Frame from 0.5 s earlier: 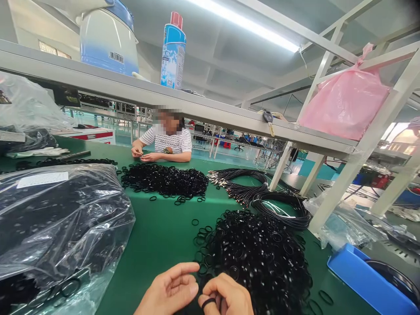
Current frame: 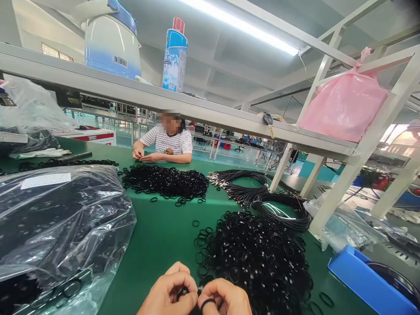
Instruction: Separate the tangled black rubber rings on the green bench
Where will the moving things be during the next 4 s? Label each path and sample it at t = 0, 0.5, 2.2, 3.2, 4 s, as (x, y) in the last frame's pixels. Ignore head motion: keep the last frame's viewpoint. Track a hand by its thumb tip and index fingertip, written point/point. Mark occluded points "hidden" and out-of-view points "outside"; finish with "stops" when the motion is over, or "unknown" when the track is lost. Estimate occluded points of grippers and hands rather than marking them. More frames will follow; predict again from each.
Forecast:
left hand: (197, 299)/(196, 309) (187, 289)/(185, 295) (196, 278)/(185, 280) (195, 273)/(197, 277) (204, 289)/(211, 285)

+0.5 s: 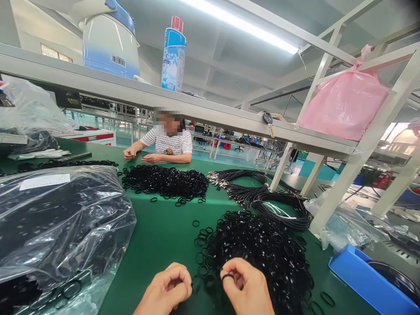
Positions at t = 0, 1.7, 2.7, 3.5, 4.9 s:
left hand: (188, 288)/(186, 294) (196, 278)/(185, 280) (195, 272)/(198, 277) (204, 289)/(212, 285) (198, 270)/(195, 275)
right hand: (228, 275)/(223, 280) (221, 280)/(206, 280) (221, 269)/(211, 267) (221, 290)/(214, 295) (218, 274)/(214, 276)

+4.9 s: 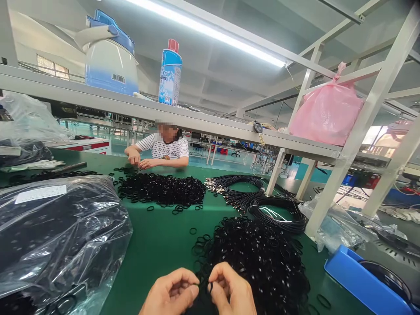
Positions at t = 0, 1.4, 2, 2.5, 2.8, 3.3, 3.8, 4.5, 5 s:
black rubber ring: hidden hidden hidden hidden (181, 301) (197, 286) hidden hidden hidden
left hand: (197, 278)/(194, 283) (182, 278)/(190, 263) (180, 288)/(183, 292) (169, 281)/(178, 287) (170, 276)/(177, 282) (193, 293)/(195, 291) (184, 274)/(185, 281) (188, 277)/(191, 279) (185, 272)/(188, 275)
right hand: (216, 282)/(212, 284) (224, 266)/(214, 263) (214, 270)/(209, 280) (190, 298)/(177, 302) (188, 307)/(179, 313) (201, 294)/(191, 283) (198, 312)/outside (200, 281)/(196, 267) (209, 271)/(197, 271)

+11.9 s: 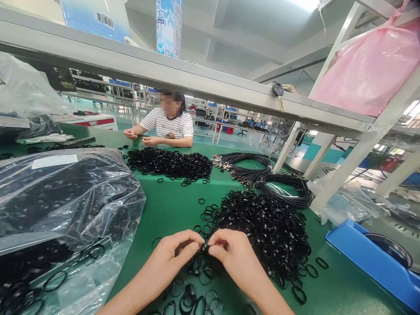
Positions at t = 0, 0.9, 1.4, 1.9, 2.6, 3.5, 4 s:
black rubber ring: hidden hidden (190, 256) (199, 246) (202, 245) (197, 266) hidden
black rubber ring: hidden hidden hidden hidden hidden (216, 243) (210, 250)
left hand: (200, 246)/(204, 250) (179, 236)/(190, 235) (183, 250)/(190, 254) (200, 240)/(200, 245) (201, 242)/(199, 254) (189, 262)/(199, 268) (204, 248)/(210, 250)
right hand: (211, 254)/(207, 258) (193, 257)/(186, 262) (201, 255)/(192, 261) (202, 249)/(201, 247) (204, 249)/(204, 246) (227, 246)/(216, 244) (217, 248)/(210, 252)

